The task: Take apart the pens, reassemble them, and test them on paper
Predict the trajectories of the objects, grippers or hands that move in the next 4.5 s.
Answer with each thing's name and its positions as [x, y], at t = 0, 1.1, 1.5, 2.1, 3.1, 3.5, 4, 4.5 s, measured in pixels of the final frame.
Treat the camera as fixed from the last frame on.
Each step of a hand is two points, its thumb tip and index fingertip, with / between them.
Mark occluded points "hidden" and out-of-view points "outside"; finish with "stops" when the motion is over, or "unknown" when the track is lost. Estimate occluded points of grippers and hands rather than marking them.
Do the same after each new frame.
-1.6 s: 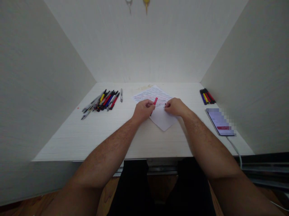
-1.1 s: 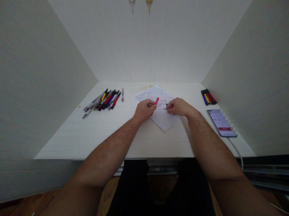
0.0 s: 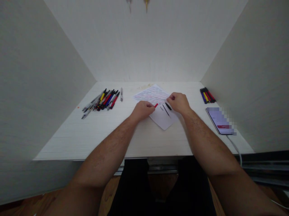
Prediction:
left hand: [154, 109]/[155, 111] [147, 103]/[148, 104] [146, 106]/[145, 104] [139, 104]/[139, 100] [143, 127]/[145, 123] [143, 129]/[146, 123] [142, 122]/[144, 122] [142, 98]/[144, 97]
right hand: [169, 99]/[169, 101] [172, 99]/[171, 100] [173, 101]/[173, 99] [176, 100]/[175, 99] [183, 121]/[181, 119] [181, 124]/[179, 121] [180, 124]/[179, 121] [167, 97]/[167, 96]

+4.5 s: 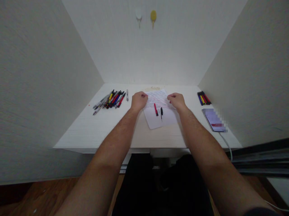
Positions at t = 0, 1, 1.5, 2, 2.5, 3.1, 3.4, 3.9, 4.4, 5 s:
red pen barrel: [156, 110] [154, 106] [153, 103] [151, 101] [155, 102] [157, 103] [157, 103] [156, 103] [152, 101] [152, 103]
left hand: [146, 98]/[147, 98] [155, 107]/[151, 107] [151, 106]/[151, 107] [153, 100]/[153, 101] [157, 104]/[156, 103] [157, 105]/[160, 104] [157, 105]/[160, 104] [157, 105]/[159, 104] [154, 102]/[153, 102] [155, 103]/[153, 104]
right hand: [168, 98]/[168, 98] [159, 105]/[159, 106] [159, 109]/[158, 109] [157, 108]/[157, 109] [162, 96]/[163, 97] [161, 96]/[162, 97] [161, 97]/[161, 97] [162, 98]/[161, 97] [162, 110]/[163, 109] [164, 109]/[163, 108]

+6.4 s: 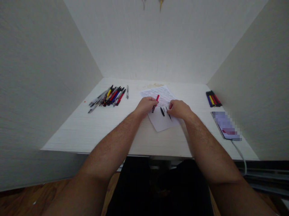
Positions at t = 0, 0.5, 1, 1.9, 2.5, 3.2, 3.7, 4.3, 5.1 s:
red pen barrel: [156, 103] [157, 103] [158, 104] [160, 106] [161, 105] [161, 105] [163, 104] stops
thin ink refill: [169, 114] [171, 107] [172, 106] [182, 90] [177, 94] [177, 94] [178, 93] stops
left hand: [159, 103]/[157, 104] [158, 102]/[162, 101] [161, 103]/[160, 103] [162, 106]/[165, 106] stops
right hand: [169, 112]/[170, 109] [172, 110]/[170, 107] [171, 109]/[170, 107] [179, 85]/[180, 91] [170, 92]/[172, 95] stops

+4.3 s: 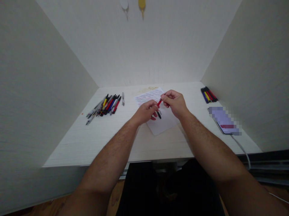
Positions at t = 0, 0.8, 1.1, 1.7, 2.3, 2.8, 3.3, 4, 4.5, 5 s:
red pen barrel: [158, 106] [158, 105] [157, 105] [151, 105] [150, 105] [150, 105] [154, 105] stops
thin ink refill: [163, 98] [163, 98] [162, 97] [154, 93] [152, 94] [153, 94] [162, 98] stops
small pen spring: hidden hidden hidden hidden hidden [164, 109] [169, 93] [166, 96] [163, 98] [162, 96]
left hand: [158, 107]/[158, 109] [158, 108]/[158, 109] [157, 107]/[158, 108] [152, 103]/[153, 105] [152, 104]/[151, 105] [152, 104]/[152, 106] [155, 106]/[154, 107] stops
right hand: [161, 96]/[165, 98] [161, 96]/[165, 98] [160, 96]/[164, 99] [162, 102]/[162, 102] [163, 108]/[164, 108] [166, 110]/[164, 110] [171, 91]/[172, 91] [167, 94]/[168, 94] [164, 97]/[164, 97] [164, 95]/[164, 96]

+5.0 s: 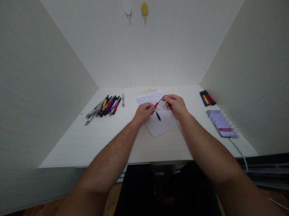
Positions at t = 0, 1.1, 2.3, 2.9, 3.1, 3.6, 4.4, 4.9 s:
black pen grip section: [158, 116] [158, 111] [161, 100] [172, 95] [173, 94] [172, 94] [169, 98] [162, 102]
right hand: [164, 98]/[164, 98] [159, 112]/[161, 113] [160, 100]/[163, 100] [173, 92]/[174, 94] [175, 91]/[176, 93] [173, 91]/[175, 94] [170, 94]/[172, 95] [165, 97]/[166, 98]

